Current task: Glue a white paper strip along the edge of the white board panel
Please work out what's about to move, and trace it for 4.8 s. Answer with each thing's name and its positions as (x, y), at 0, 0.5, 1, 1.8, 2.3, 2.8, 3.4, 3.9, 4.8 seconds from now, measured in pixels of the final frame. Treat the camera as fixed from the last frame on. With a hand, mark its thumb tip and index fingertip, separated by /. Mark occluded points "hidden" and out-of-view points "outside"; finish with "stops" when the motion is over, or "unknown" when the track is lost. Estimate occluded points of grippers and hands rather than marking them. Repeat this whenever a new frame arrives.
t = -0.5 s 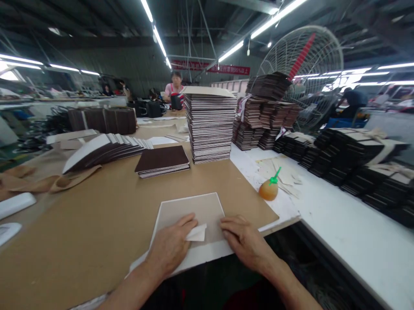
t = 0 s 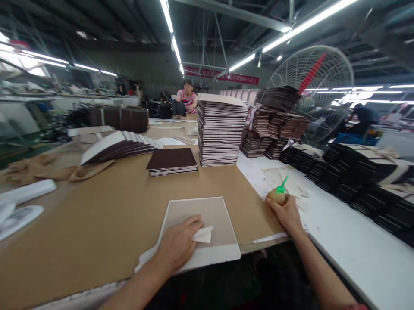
glue bottle with green nozzle: (278, 197) (240, 194) (209, 196) (187, 187) (177, 184) stops
right hand: (269, 197)/(283, 195) (233, 193)/(235, 182) (197, 194)/(204, 186) (178, 187)/(181, 184) (170, 185)/(172, 181) stops

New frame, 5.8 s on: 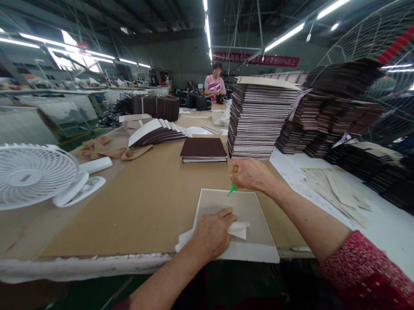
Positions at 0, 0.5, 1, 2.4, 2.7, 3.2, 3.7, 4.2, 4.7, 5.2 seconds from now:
glue bottle with green nozzle: (237, 175) (266, 178) (261, 181) (267, 181) (261, 180) (238, 179) (228, 178) (299, 194) (336, 191) (307, 192)
bunch of white paper strips: (236, 230) (236, 230) (237, 229) (236, 230) (236, 230) (237, 231) (237, 230) (235, 230) (210, 198) (203, 223)
left hand: (226, 233)/(237, 220) (224, 232)/(236, 220) (225, 233)/(237, 220) (224, 232)/(236, 222) (224, 232)/(236, 221) (225, 233)/(236, 221) (226, 233)/(236, 220) (222, 233)/(236, 220) (220, 205)/(213, 209) (223, 207)/(222, 213)
right hand: (238, 174)/(236, 173) (263, 175)/(265, 173) (257, 178)/(260, 177) (262, 178)/(265, 179) (256, 177)/(259, 177) (233, 177)/(237, 176) (224, 176)/(227, 175) (307, 187)/(299, 188) (344, 191)/(344, 188) unknown

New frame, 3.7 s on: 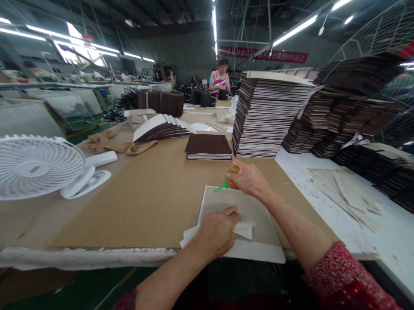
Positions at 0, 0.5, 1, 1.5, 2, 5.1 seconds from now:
white board panel: (239, 222) (239, 221) (242, 225) (242, 225) (242, 225) (234, 210)
glue bottle with green nozzle: (233, 177) (308, 195) (350, 194) (316, 193) stops
bunch of white paper strips: (242, 229) (240, 229) (216, 196) (209, 221) (230, 232) (201, 184)
single white paper strip: hidden hidden hidden hidden (246, 214) (233, 193)
left hand: (231, 231)/(241, 219) (227, 231)/(240, 219) (226, 204)/(218, 207) (230, 205)/(228, 211) (259, 226)/(249, 222) (209, 187)/(201, 183)
right hand: (229, 174)/(232, 173) (317, 188)/(307, 189) (356, 193)/(355, 190) unknown

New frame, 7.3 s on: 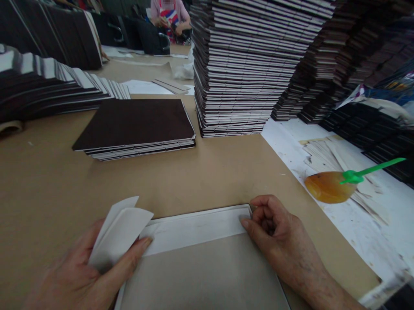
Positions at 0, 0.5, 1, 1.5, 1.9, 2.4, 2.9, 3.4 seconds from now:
white board panel: (204, 271) (203, 273) (204, 278) (203, 282) outside stops
bunch of white paper strips: hidden hidden (123, 247) (107, 237) outside outside outside outside
right hand: (248, 217)/(252, 211) (246, 218)/(254, 219) (247, 218)/(246, 220) (268, 221)/(259, 217) outside unknown

